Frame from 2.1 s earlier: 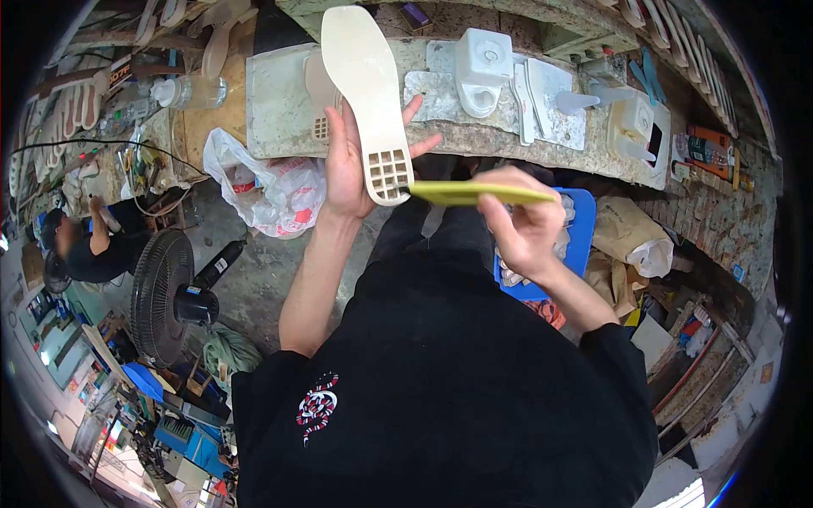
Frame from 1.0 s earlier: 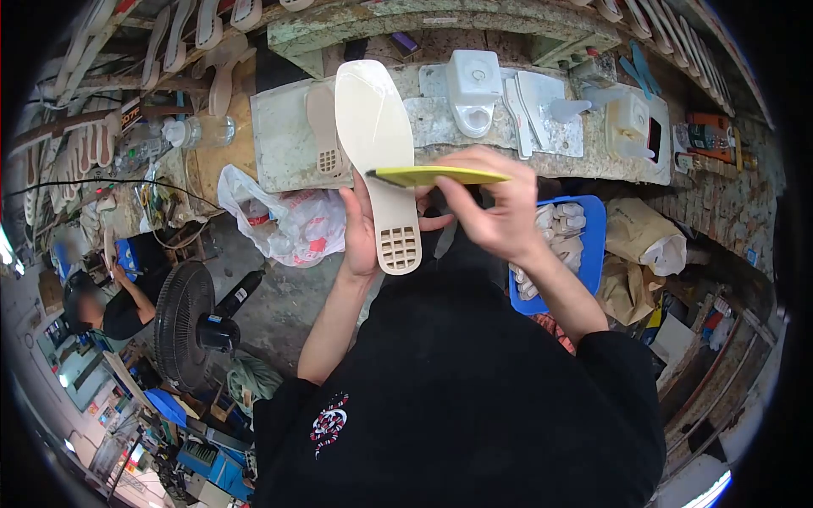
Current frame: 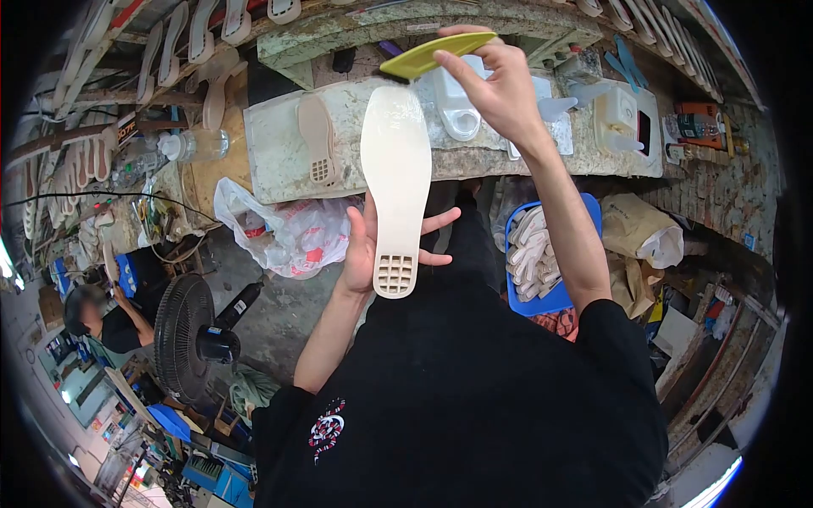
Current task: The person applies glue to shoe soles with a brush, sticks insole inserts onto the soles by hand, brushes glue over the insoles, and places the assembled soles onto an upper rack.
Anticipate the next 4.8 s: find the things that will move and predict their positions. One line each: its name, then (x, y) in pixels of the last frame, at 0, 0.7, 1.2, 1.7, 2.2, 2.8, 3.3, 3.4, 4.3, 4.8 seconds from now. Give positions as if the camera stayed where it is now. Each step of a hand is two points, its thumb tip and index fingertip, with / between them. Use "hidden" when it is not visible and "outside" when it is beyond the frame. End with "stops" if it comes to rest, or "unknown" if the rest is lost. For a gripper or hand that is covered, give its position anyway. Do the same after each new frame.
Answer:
beige shoe sole with grid heel: (387, 182) (384, 178) (386, 170) (358, 160) (348, 154) (362, 154) (379, 163) (387, 166) (399, 181) (426, 155)
yellow-green glue brush: (436, 55) (464, 115) (420, 161) (408, 248) (429, 248) (447, 159) (434, 137) (447, 102) (472, 117) (472, 117)
white insole printed 'Breath': (516, 106) (516, 106) (516, 106) (516, 106) (516, 106) (516, 106) (516, 106) (516, 106) (516, 106) (533, 97)
right hand: (441, 60)/(437, 48) (467, 121)/(463, 115) (432, 166)/(418, 149) (422, 252)/(401, 234) (439, 246)/(424, 237) (451, 164)/(451, 155) (434, 142)/(435, 130) (450, 109)/(453, 102) (503, 102)/(514, 91) (507, 91)/(521, 76)

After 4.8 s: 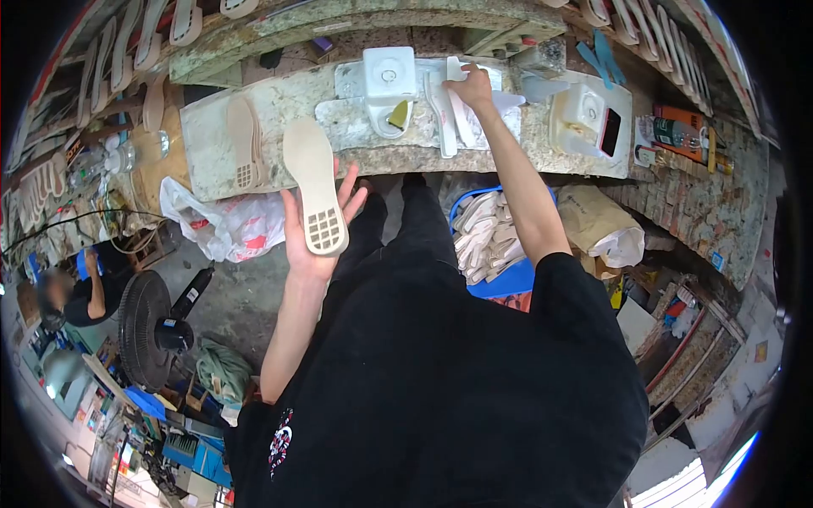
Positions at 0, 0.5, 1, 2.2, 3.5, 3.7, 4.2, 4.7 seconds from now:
beige shoe sole with grid heel: (315, 185) (312, 178) (281, 195) (288, 187) (287, 195) (290, 193) (303, 189) (292, 195)
yellow-green glue brush: (399, 116) (399, 116) (399, 116) (399, 116) (397, 127) (400, 131) (391, 123) (322, 160)
white insole printed 'Breath': (460, 102) (433, 120) (155, 375) (213, 243) (255, 217) (258, 213) (259, 215) (234, 236)
left hand: (281, 187)/(322, 157) (275, 206)/(305, 167) (275, 235)/(290, 172) (299, 252)/(281, 175) (300, 245)/(276, 184) (304, 244)/(279, 182) (305, 243)/(293, 175) (292, 253)/(285, 178)
right hand: (446, 84)/(465, 67) (495, 82)/(515, 47) (285, 155)/(269, 103) (343, 104)/(350, 72) (394, 132)/(394, 125) (397, 136)/(397, 129) (394, 128)/(389, 130) (325, 173)/(297, 164)

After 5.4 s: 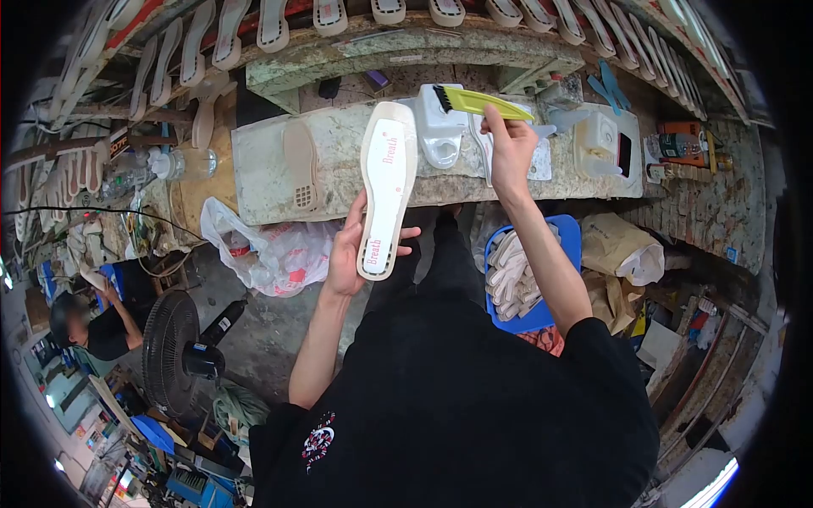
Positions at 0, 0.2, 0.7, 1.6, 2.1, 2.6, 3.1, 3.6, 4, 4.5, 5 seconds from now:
beige shoe sole with grid heel: (386, 193) (377, 197) (380, 196) (383, 172) (618, 147) hidden hidden hidden hidden hidden hidden
yellow-green glue brush: (483, 104) (485, 141) (446, 117) (459, 145) (459, 145) (459, 145) (459, 145) (459, 145) (459, 145) (467, 143) (459, 153)
white insole printed 'Breath': (386, 192) (377, 197) (380, 196) (384, 171) (620, 145) hidden hidden hidden hidden hidden hidden
beige shoe sole with grid heel: (301, 164) (301, 164) (301, 164) (301, 164) (301, 164) (301, 164) (301, 164) (301, 164) (295, 160) (342, 216) (362, 203)
left hand: (355, 220)/(367, 182) (347, 228)/(362, 190) (351, 231)/(363, 190) (356, 215)/(369, 168) (629, 208)/(603, 133) (456, 221)/(449, 203) (426, 244)/(420, 230) (332, 218)/(318, 213) (309, 181)/(288, 178) (351, 246)/(345, 211) (346, 228)/(355, 189)
right hand: (488, 107)/(480, 112) (492, 142)/(487, 148) (450, 120)/(445, 124) (481, 173)/(494, 157) (587, 234)/(637, 207) (753, 146)/(759, 151) (729, 83)/(741, 91) (605, 172)/(601, 168) (483, 155)/(481, 156) (473, 137)/(470, 139) (458, 154)/(459, 151)

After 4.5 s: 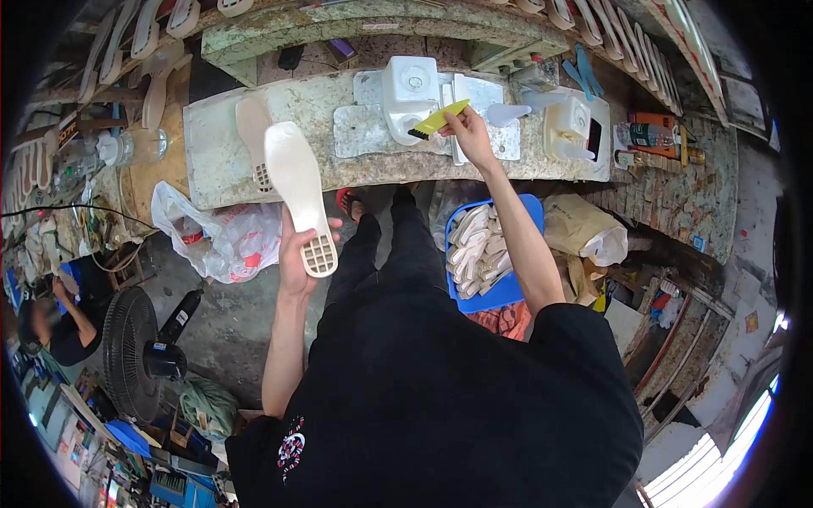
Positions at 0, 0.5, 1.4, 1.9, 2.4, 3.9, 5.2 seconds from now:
yellow-green glue brush: (438, 119) (429, 130) (424, 135) (427, 137) (396, 130) (363, 284) (397, 168)
beige shoe sole with grid heel: (301, 197) (325, 183) (341, 189) (350, 187) (358, 178) (309, 152) (338, 167)
left hand: (313, 232)/(305, 191) (309, 213)/(318, 167) (320, 209)/(328, 165) (332, 202)/(339, 166) (335, 206)/(338, 157) (247, 182)/(278, 123) (292, 203)/(306, 148)
right hand: (445, 113)/(442, 116) (428, 131)/(428, 127) (424, 136)/(422, 130) (432, 139)/(427, 140) (399, 135)/(399, 127) (369, 286)/(352, 273) (400, 174)/(397, 160)

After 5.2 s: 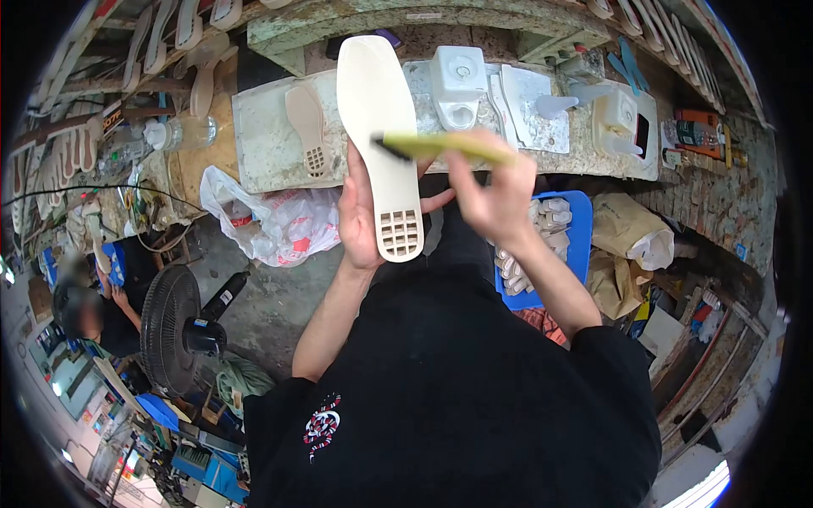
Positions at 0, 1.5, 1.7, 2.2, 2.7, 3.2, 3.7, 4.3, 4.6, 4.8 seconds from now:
yellow-green glue brush: (445, 147) (493, 114) (487, 119) (434, 287) (452, 255) (465, 165) (482, 114) (471, 108) stops
beige shoe sole with grid heel: (387, 149) (390, 158) (398, 158) (373, 152) (363, 150) (395, 160) (380, 169) (396, 141) (389, 135) (387, 131)
left hand: (342, 179)/(356, 129) (331, 184)/(361, 132) (333, 183)/(370, 131) (293, 177)/(341, 113) (307, 161)/(337, 109) (342, 182)/(370, 131) (339, 181)/(373, 151) (369, 152)/(402, 115) (362, 146)/(395, 110) (360, 142)/(391, 107)
right hand: (447, 153)/(444, 139) (493, 122)/(485, 116) (483, 128)/(483, 113) (439, 288)/(421, 275) (458, 250)/(441, 238) (470, 168)/(467, 152) (484, 115)/(485, 113) (498, 88)/(516, 78) (508, 75)/(525, 67) (475, 157)/(472, 119)

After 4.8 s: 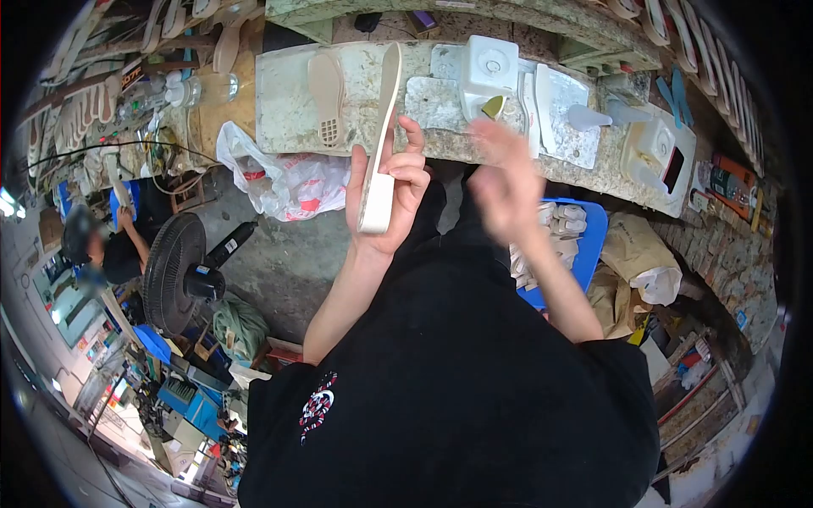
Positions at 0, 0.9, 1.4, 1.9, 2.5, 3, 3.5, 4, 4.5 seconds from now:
beige shoe sole with grid heel: (382, 136) (363, 142) (358, 146) (387, 171) (399, 160) (384, 140) (382, 170) (365, 185) (382, 170)
white insole with red diamond logo: (546, 109) (546, 109) (546, 109) (546, 109) (548, 109) (595, 131) (371, 202) (349, 206) (356, 190)
left hand: (353, 144)/(391, 110) (329, 150)/(374, 114) (325, 149)/(362, 121) (345, 172)/(387, 150) (353, 151)/(379, 134) (335, 150)/(372, 113) (352, 185)/(394, 138) (380, 241)/(372, 145) (387, 233)/(370, 141)
right hand: (471, 177)/(474, 137) (392, 335)/(364, 258) (501, 183)/(485, 159) (503, 160)/(483, 158) (534, 92)/(557, 83) (619, 108)/(635, 83) (385, 138)/(386, 68) (367, 134)/(356, 77) (407, 107)/(423, 46)

